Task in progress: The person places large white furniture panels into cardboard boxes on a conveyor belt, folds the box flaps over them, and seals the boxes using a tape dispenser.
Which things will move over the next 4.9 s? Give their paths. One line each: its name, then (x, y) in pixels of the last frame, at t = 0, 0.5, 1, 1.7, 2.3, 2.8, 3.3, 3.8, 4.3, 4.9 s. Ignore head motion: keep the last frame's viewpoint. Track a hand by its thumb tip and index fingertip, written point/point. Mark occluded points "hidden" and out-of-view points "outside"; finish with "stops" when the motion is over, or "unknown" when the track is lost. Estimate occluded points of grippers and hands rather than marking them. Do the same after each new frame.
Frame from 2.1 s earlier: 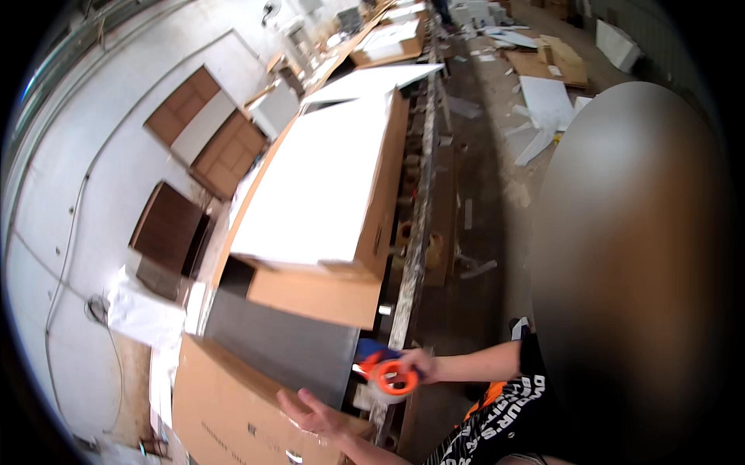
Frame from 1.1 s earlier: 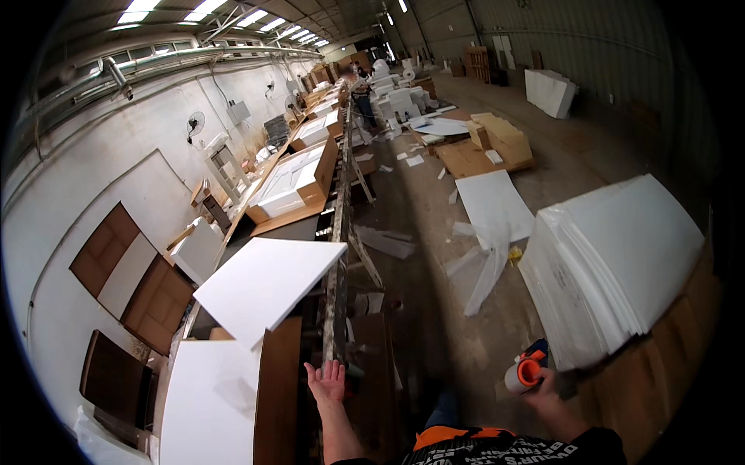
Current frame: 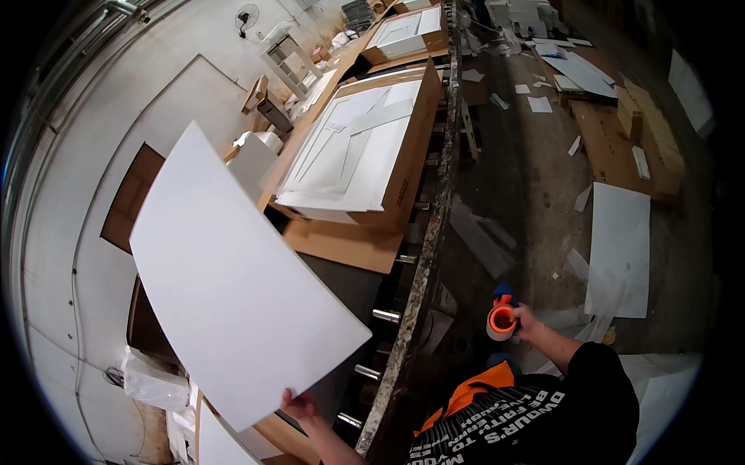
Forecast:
orange and blue tape dispenser: (502, 315) (550, 316) (552, 324) (551, 301) (438, 340) (323, 382) (273, 455) (270, 461) stops
white foam sheet: (233, 285) (312, 151) (360, 138) (366, 151) (260, 292) stops
large printed cardboard box: (239, 445) (239, 445) (239, 445) (239, 445) (239, 445) (239, 445) (239, 445) outside outside outside
left hand: (284, 389)/(278, 375) (260, 225)/(268, 228) (296, 203)/(299, 204) (315, 211)/(313, 210) (380, 424)/(362, 420) outside outside outside outside outside
right hand: (511, 318)/(504, 308) (554, 326)/(550, 319) (559, 330)/(555, 324) (560, 306)/(557, 298) (453, 337)/(437, 328) (321, 382)/(330, 372) outside/(275, 454) outside outside (225, 433)/(213, 414)

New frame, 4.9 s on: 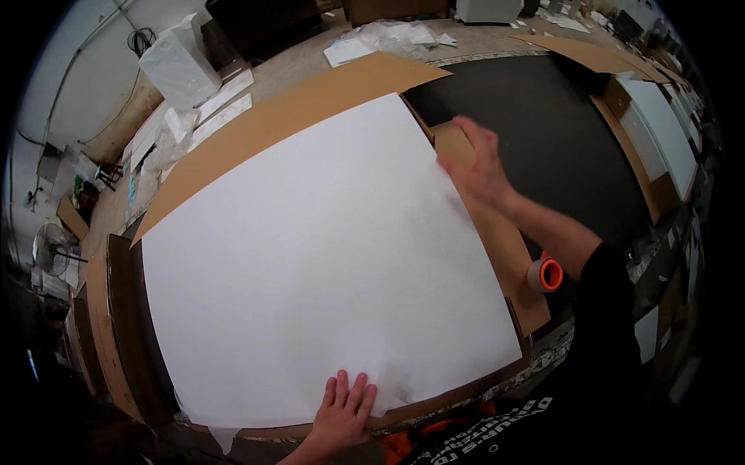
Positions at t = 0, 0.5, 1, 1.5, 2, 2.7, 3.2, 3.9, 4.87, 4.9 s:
large printed cardboard box: (332, 256) (314, 254) (294, 211) (312, 259) (288, 289) (299, 292) (290, 289) (350, 288) (342, 274) (345, 283)
left hand: (367, 421)/(371, 387) (373, 424)/(373, 395) (361, 423)/(363, 380) (357, 397)/(350, 357) (346, 445)/(348, 450) (255, 423)/(233, 389) (247, 414)/(240, 388) (259, 375)/(252, 370) (305, 352)/(315, 303) (318, 398)/(332, 352)
right hand: (440, 165)/(458, 121) (431, 44)/(432, 55) (451, 129)/(454, 134) (446, 391)/(446, 377) (435, 375)/(431, 359) (428, 382)/(423, 366) (384, 417)/(384, 409) (362, 406)/(371, 389) (346, 419)/(349, 411) (346, 421)/(348, 413)

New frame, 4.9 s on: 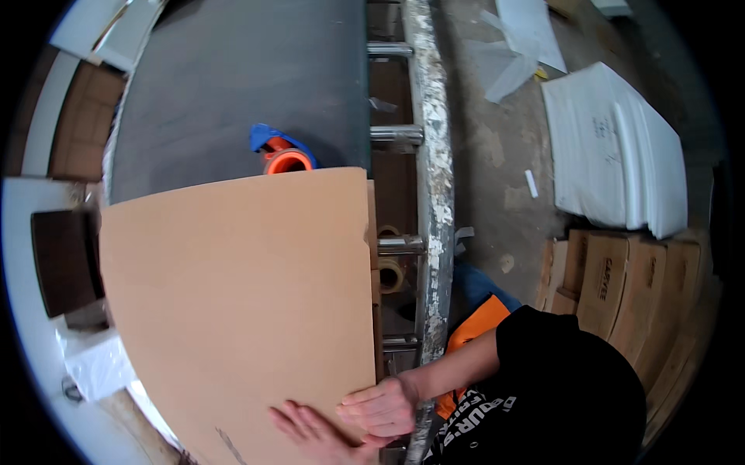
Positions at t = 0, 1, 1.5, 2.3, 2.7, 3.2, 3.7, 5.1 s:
orange and blue tape dispenser: (283, 156) (265, 452) (431, 386) outside (416, 456) outside outside (321, 464)
large printed cardboard box: (250, 337) (276, 429) (284, 430) outside outside outside outside outside
left hand: (347, 429)/(289, 401) (373, 401)/(313, 398) (374, 401)/(315, 400) (379, 463)/outside (377, 464)/outside outside outside outside
right hand: (370, 431)/(370, 418) (293, 420)/(252, 401) (418, 368)/(411, 352) outside (409, 447)/(405, 439) outside/(308, 446) outside (327, 452)/(305, 431)

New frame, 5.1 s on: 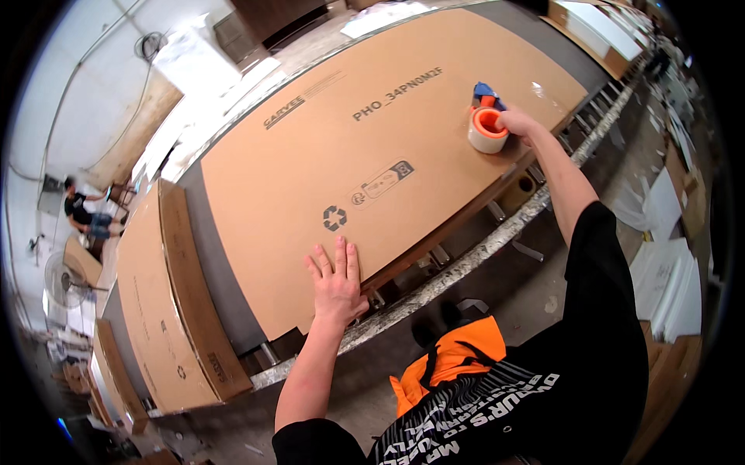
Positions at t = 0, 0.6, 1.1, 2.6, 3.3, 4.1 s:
orange and blue tape dispenser: (488, 121) (351, 254) (420, 303) (463, 224) (459, 218) (450, 229)
large printed cardboard box: (378, 151) (359, 172) (371, 164) (377, 172) stops
left hand: (362, 295)/(348, 245) (357, 283)/(328, 244) (373, 282)/(351, 236) (305, 317)/(291, 332) (369, 291)/(334, 305) (306, 302)/(301, 301)
right hand: (494, 127)/(490, 114) (349, 247)/(360, 238) (399, 315)/(404, 303) (502, 222)/(466, 229) (493, 216)/(460, 221) (484, 223)/(449, 231)

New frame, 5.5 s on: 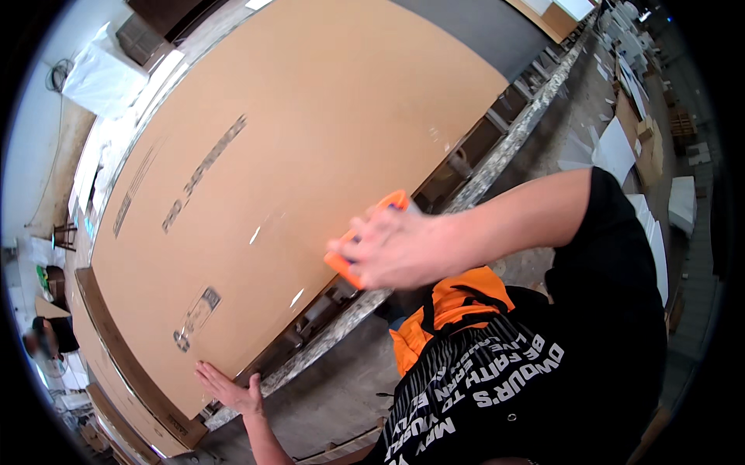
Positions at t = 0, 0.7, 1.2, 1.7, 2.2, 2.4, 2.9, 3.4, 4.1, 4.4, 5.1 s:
orange and blue tape dispenser: (363, 241) (507, 101) (533, 203) (371, 246) (324, 315) (297, 378) (286, 426) stops
large printed cardboard box: (285, 186) (285, 186) (285, 186) (285, 186) (239, 198) (257, 183) (240, 210) (253, 225) (262, 261) (251, 265) (245, 282)
left hand: (254, 372)/(203, 364) (455, 152)/(417, 118) (451, 153)/(409, 111) (252, 367)/(202, 355) (195, 381)/(151, 357) (164, 365)/(137, 333) (242, 301)/(201, 301) (248, 307)/(204, 312) (337, 413)/(282, 403) (356, 396)/(317, 392) (393, 392)/(339, 378)
right hand: (385, 268)/(362, 263) (503, 150)/(496, 142) (550, 197)/(521, 178) (432, 169)/(395, 142) (413, 260)/(394, 228) (347, 314)/(336, 268) (243, 154)/(242, 156) (271, 44)/(285, 33) (416, 210)/(429, 189) (445, 259)/(457, 226) (431, 297)/(443, 306)

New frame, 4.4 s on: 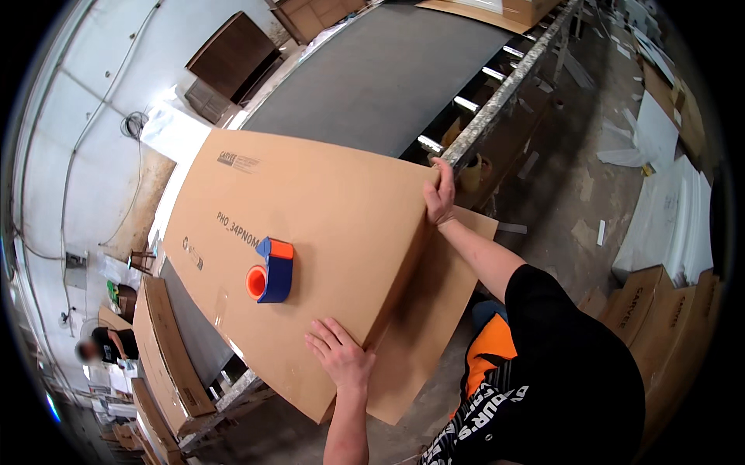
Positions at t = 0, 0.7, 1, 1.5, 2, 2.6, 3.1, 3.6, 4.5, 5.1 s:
orange and blue tape dispenser: (270, 273) (270, 273) (270, 273) (270, 254) (430, 251) (433, 303) (406, 362) (364, 434) (264, 443) (339, 447)
large printed cardboard box: (309, 256) (295, 249) (281, 256) (273, 264) (277, 267) (266, 276) (270, 281) (269, 297) (254, 308) (257, 320)
left hand: (369, 349)/(325, 322) (395, 329)/(343, 302) (403, 280)/(359, 252) (401, 273)/(359, 244) (394, 285)/(349, 256) (371, 312)/(330, 281) (328, 396)/(274, 375) (331, 397)/(283, 376) (319, 405)/(277, 391) (316, 410)/(275, 390)
right hand: (427, 187)/(435, 162) (416, 214)/(431, 225) (345, 252)/(364, 225) (278, 247)/(266, 226) (451, 262)/(450, 247) (443, 321)/(434, 310) (256, 365)/(253, 356) (393, 409)/(370, 388) (291, 414)/(271, 384) (359, 434)/(352, 412)

